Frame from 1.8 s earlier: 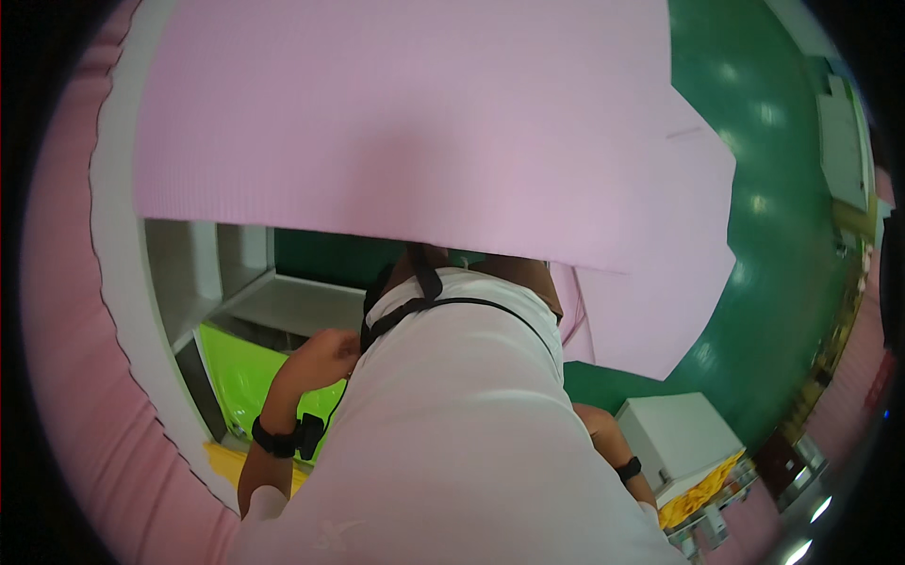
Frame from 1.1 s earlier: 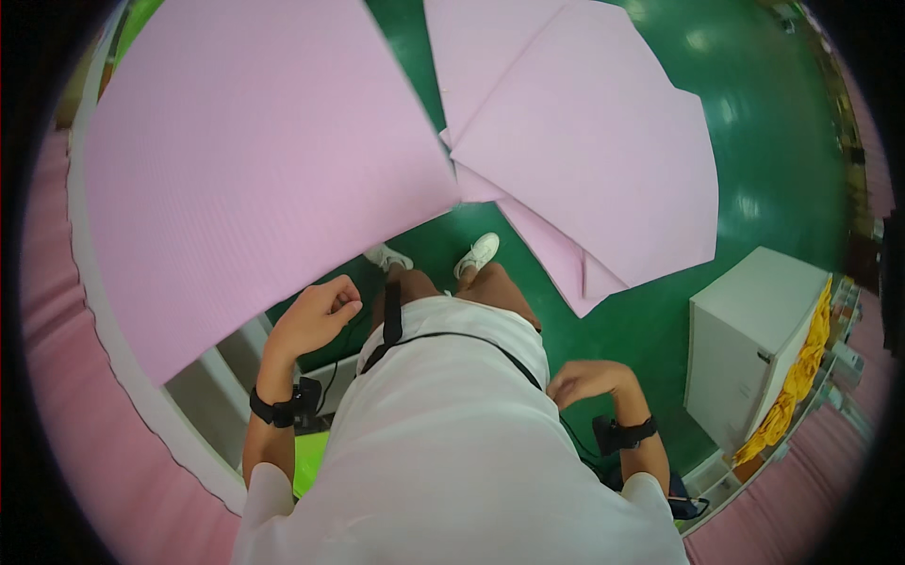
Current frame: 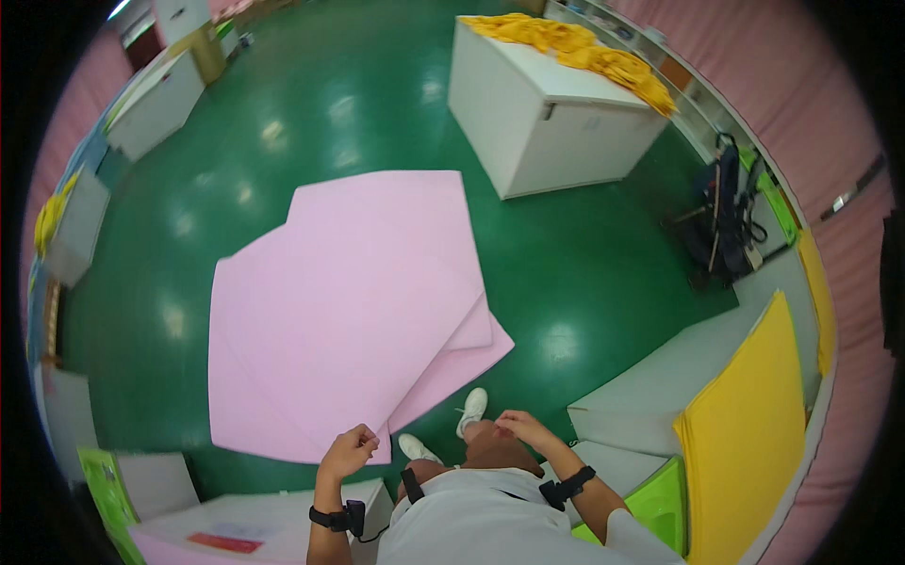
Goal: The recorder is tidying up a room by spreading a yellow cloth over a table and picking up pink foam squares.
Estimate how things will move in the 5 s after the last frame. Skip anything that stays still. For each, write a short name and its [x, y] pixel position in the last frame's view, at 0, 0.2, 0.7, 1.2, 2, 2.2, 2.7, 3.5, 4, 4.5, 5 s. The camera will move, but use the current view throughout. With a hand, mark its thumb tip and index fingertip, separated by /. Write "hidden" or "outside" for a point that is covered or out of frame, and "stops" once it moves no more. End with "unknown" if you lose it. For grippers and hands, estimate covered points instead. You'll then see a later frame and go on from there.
yellow ruffled cloth: hidden hidden [600, 66] [600, 66] [600, 66] [600, 66] [600, 66] [600, 66] [593, 49] [627, 91] [650, 113]
left hand: [375, 439]/[372, 440] [415, 382]/[411, 383] [531, 272]/[524, 274] [570, 197]/[567, 201] [640, 146]/[635, 148] [643, 134]/[640, 137] [642, 108]/[639, 109] [640, 81]/[634, 71] [606, 19]/[600, 18] [653, 91]/[649, 90] [698, 148]/[693, 153]
right hand: [498, 416]/[495, 422] [536, 396]/[530, 403] [626, 321]/[619, 324] [664, 277]/[659, 281] [701, 220]/[699, 223] [697, 178]/[696, 182] [672, 115]/[674, 107] [664, 97]/[663, 99] [661, 102]/[652, 85] [640, 97]/[632, 82] [643, 81]/[638, 67]

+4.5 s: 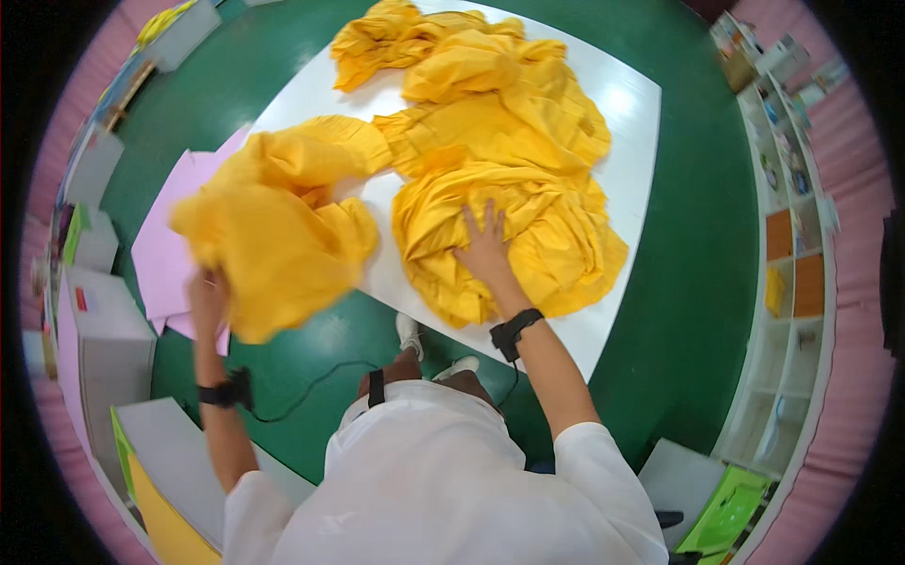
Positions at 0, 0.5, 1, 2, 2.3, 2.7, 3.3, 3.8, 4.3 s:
yellow ruffled cloth: [280, 226] [266, 296] [181, 307] [104, 357] [95, 347] [92, 348] [67, 347] hidden [42, 320]
left hand: [211, 267]/[209, 261] [195, 405]/[198, 399] [149, 360]/[147, 352] [118, 399]/[115, 401] [106, 370]/[97, 376] [99, 362]/[99, 359] [63, 369]/[65, 373] unknown
right hand: [456, 249]/[468, 203] [474, 218]/[495, 175] [209, 311]/[187, 265] [80, 332]/[79, 327] [73, 333]/[74, 329] [70, 342]/[72, 344] [43, 316]/[45, 315] unknown

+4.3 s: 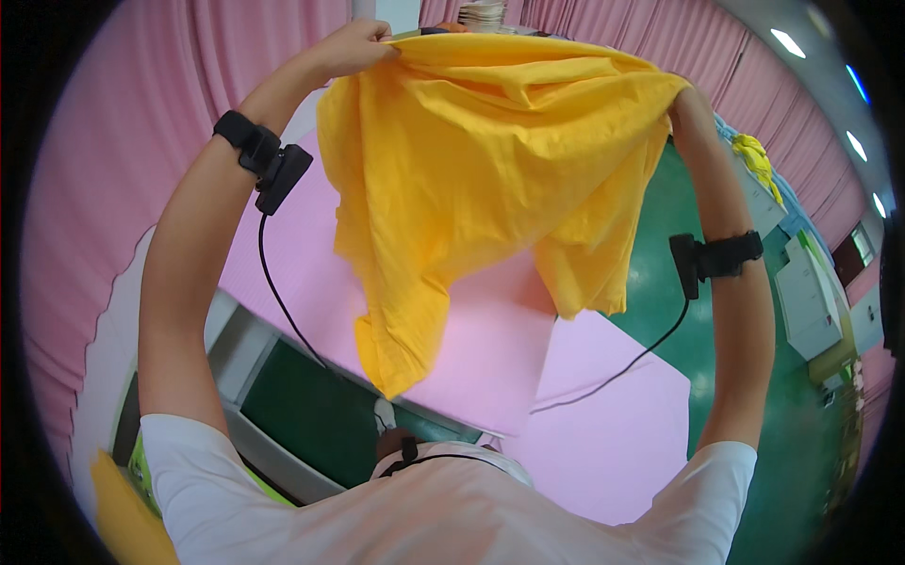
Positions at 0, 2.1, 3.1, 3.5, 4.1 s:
yellow ruffled cloth: [488, 162] [434, 266] [445, 263] [458, 255] [476, 277]
left hand: [393, 47]/[375, 47] [395, 179]/[402, 170] [469, 348]/[476, 343] [411, 308]/[430, 284] [436, 350]/[438, 345]
right hand: [664, 73]/[653, 68] [535, 294]/[554, 304] [612, 344]/[615, 338] [532, 370]/[547, 357] [528, 412]/[532, 411]

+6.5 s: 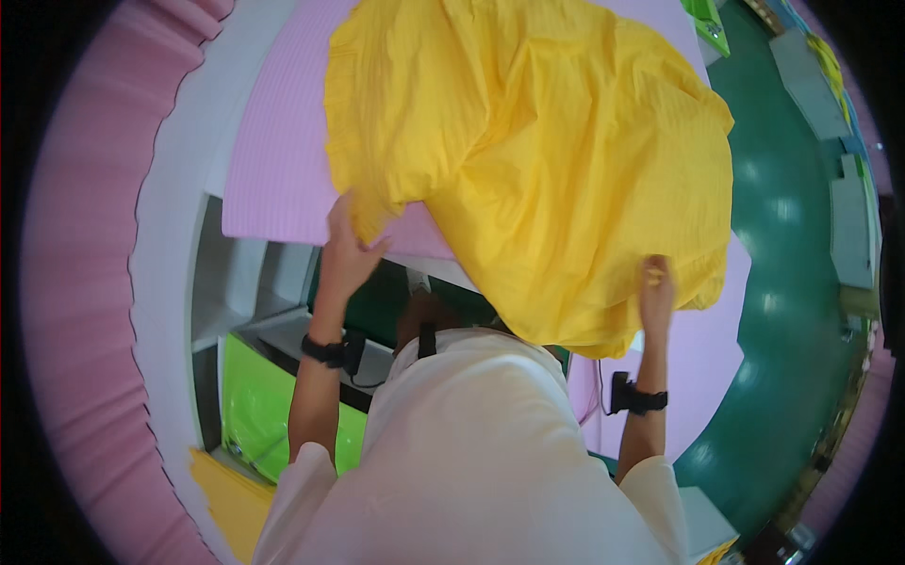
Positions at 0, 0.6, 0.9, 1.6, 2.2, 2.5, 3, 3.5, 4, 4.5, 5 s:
yellow ruffled cloth: [537, 148] [531, 131] [529, 107] [522, 100] [497, 113] [471, 117] [464, 136] [407, 134] [394, 133] [411, 143] [453, 153]
pink foam mat: [297, 155] [297, 155] [297, 155] [297, 155] [297, 155] [297, 155] [283, 45] [239, 51] [246, 58] [265, 72] [287, 68]
left hand: [383, 228]/[361, 187] [273, 62]/[284, 56] outside [403, 121]/[408, 136] [284, 101]/[301, 90] [234, 142]/[240, 130] [241, 242]/[234, 246] [233, 214]/[228, 209] [249, 225]/[252, 213] [280, 250]/[288, 228] [283, 152]/[288, 152]
right hand: [645, 262]/[649, 256] [446, 282]/[461, 256] [443, 275]/[465, 240] [485, 264]/[502, 260] [491, 281]/[510, 262] [497, 245]/[510, 221] [492, 266]/[496, 252] [504, 297]/[506, 290] [431, 256]/[447, 234] [457, 282]/[458, 267] [409, 267]/[409, 263]

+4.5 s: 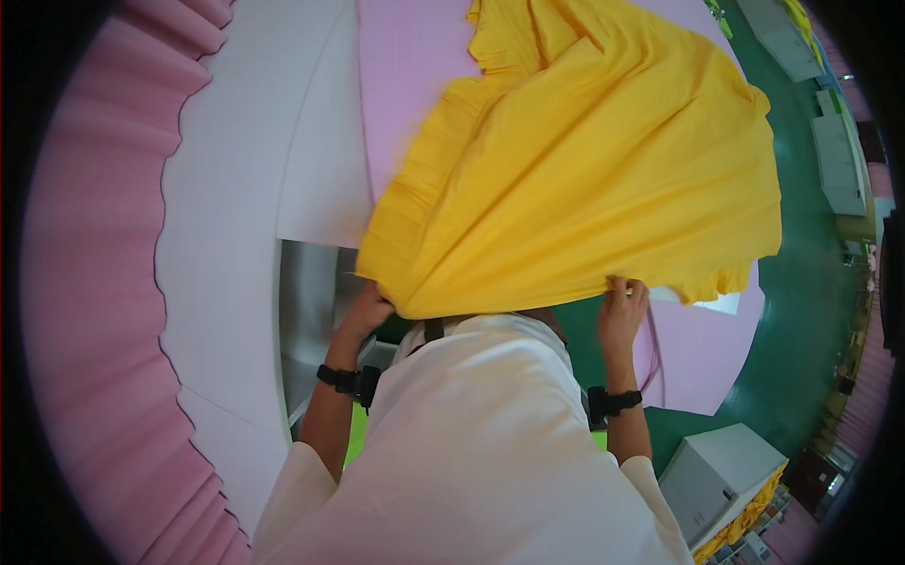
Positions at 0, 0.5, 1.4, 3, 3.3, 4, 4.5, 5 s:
yellow ruffled cloth: [580, 169] [608, 176] [629, 205] [650, 237] [651, 234] [645, 234] [636, 233] [642, 237]
pink foam mat: [410, 78] [443, 76] [483, 101] [631, 59] [594, 55] [561, 36] [576, 44] [573, 50]
left hand: [402, 296]/[405, 269] [391, 180]/[387, 179] [502, 279]/[493, 288] [348, 135]/[356, 126] [358, 148]/[372, 135] [367, 164]/[380, 169] [351, 142]/[366, 139] [309, 144]/[300, 141]
right hand: [611, 291]/[612, 278] [568, 287]/[557, 282] [581, 345]/[574, 342] [645, 415]/[644, 406] [659, 430]/[658, 420] [627, 428]/[627, 425] [608, 407]/[607, 401] [600, 370]/[585, 362]

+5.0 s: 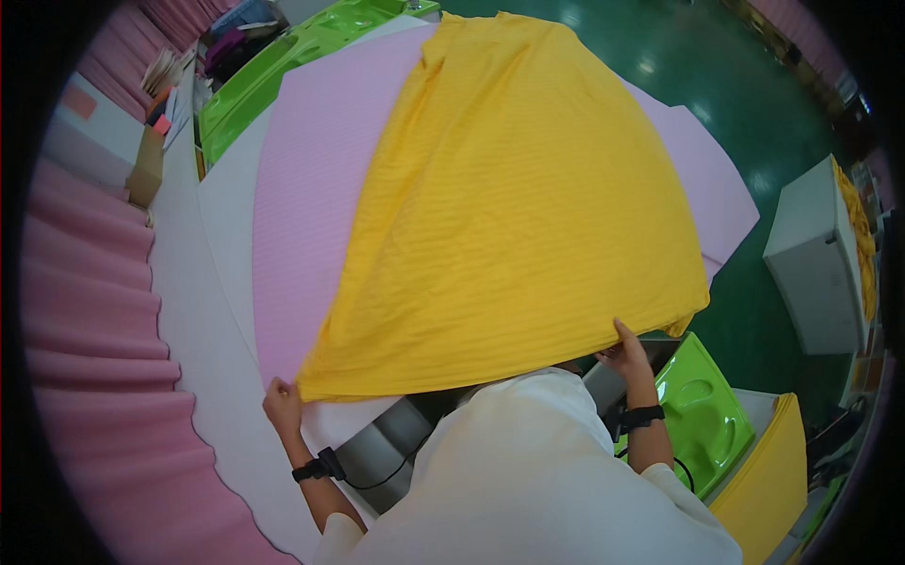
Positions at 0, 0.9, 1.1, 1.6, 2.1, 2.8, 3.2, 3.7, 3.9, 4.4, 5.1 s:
yellow ruffled cloth: [516, 219] [543, 192] [526, 187] [464, 158] [433, 109] [417, 99] [412, 95] [421, 106] [426, 115] [436, 156] [438, 175]
pink foam mat: [318, 212] [373, 237] [355, 261] [358, 317] [408, 264] [387, 257] [350, 258] [359, 247] [336, 267] [301, 291] [282, 304]
left hand: [290, 385]/[283, 388] [338, 350]/[336, 349] [352, 402]/[348, 400] [460, 429]/[457, 433] [576, 339]/[573, 353] [449, 285]/[459, 297] [396, 195]/[409, 192] [395, 167]/[415, 157] [393, 180]/[413, 169] [364, 266]/[373, 252] [329, 269]/[341, 257]
right hand: [621, 314]/[609, 321] [632, 281]/[640, 265] [633, 277]/[642, 257] [580, 157]/[579, 143] [581, 237]/[577, 219] [579, 178]/[568, 174] [587, 181]/[587, 169] [604, 237]/[600, 236] [609, 255]/[603, 247] [638, 266]/[631, 259] [631, 286]/[623, 292]

